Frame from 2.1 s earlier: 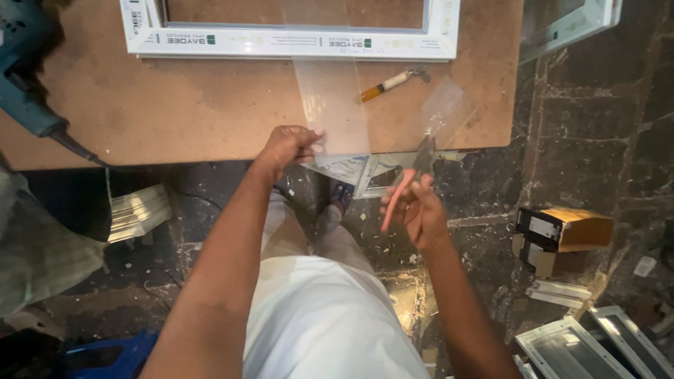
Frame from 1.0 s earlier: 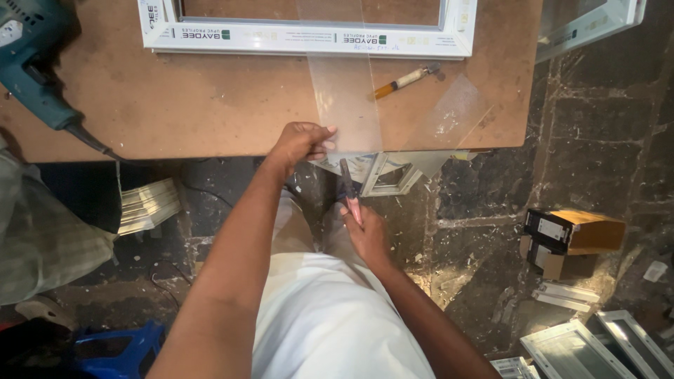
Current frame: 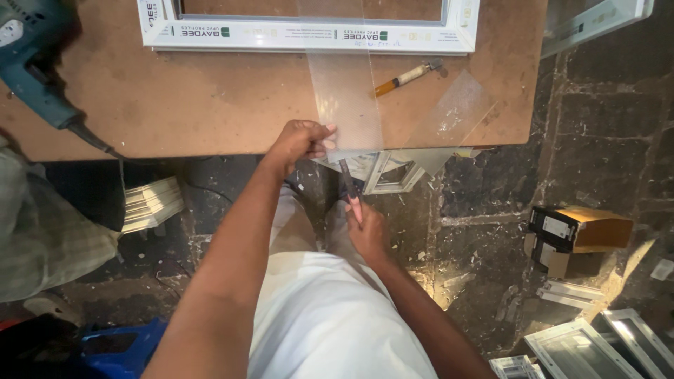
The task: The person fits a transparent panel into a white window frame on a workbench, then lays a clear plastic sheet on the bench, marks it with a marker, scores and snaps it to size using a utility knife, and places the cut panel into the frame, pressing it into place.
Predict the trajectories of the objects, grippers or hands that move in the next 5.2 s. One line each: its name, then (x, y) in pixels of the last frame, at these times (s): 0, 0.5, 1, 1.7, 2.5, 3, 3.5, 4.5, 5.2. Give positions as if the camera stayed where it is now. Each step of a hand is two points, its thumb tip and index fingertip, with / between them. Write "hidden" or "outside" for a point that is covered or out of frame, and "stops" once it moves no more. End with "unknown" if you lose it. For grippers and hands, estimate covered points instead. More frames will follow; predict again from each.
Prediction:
red-handled pliers: (352, 194) (397, 206) (435, 171) (345, 200) (342, 194) (342, 194) (343, 194) (430, 176) (442, 170)
long transparent panel: (341, 68) (341, 65) (340, 64) (342, 67) (342, 67) (340, 67) (341, 67) (341, 65) (335, 52)
right hand: (348, 209)/(351, 206) (403, 199)/(386, 201) (446, 172)/(432, 180) (340, 218)/(349, 228) (336, 212)/(345, 220) (336, 212)/(344, 219) (341, 211)/(347, 218) (428, 182)/(422, 190) (453, 172)/(439, 182)

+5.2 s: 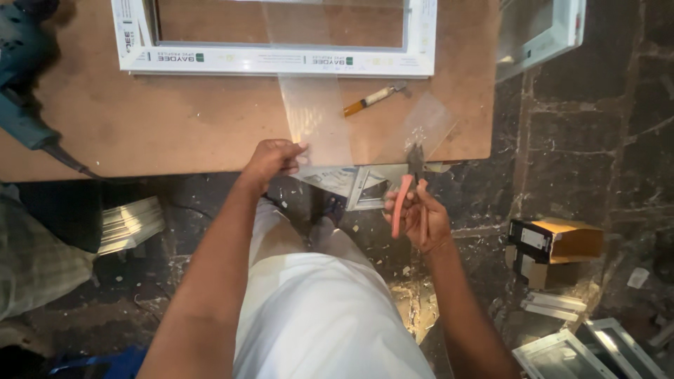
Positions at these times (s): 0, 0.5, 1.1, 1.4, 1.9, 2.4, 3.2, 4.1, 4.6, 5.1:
red-handled pliers: (413, 185) (469, 147) (466, 21) stops
long transparent panel: (309, 76) (303, 65) (300, 62) (300, 61) (297, 63) (298, 59) (310, 57) outside outside outside
left hand: (303, 146)/(300, 156) (299, 144)/(290, 156) (297, 150)/(297, 147) (297, 152)/(296, 149) (294, 152)/(294, 150) (300, 149)/(300, 146) (312, 123)/(312, 114) (288, 57)/(283, 7) outside outside
right hand: (424, 187)/(411, 197) (455, 159)/(455, 157) (453, 41)/(470, 8) (477, 74)/(490, 72) (474, 96)/(477, 93) (438, 114)/(440, 109) (404, 146)/(403, 148) (340, 57)/(387, 60) (265, 47)/outside (322, 182)/(340, 176)

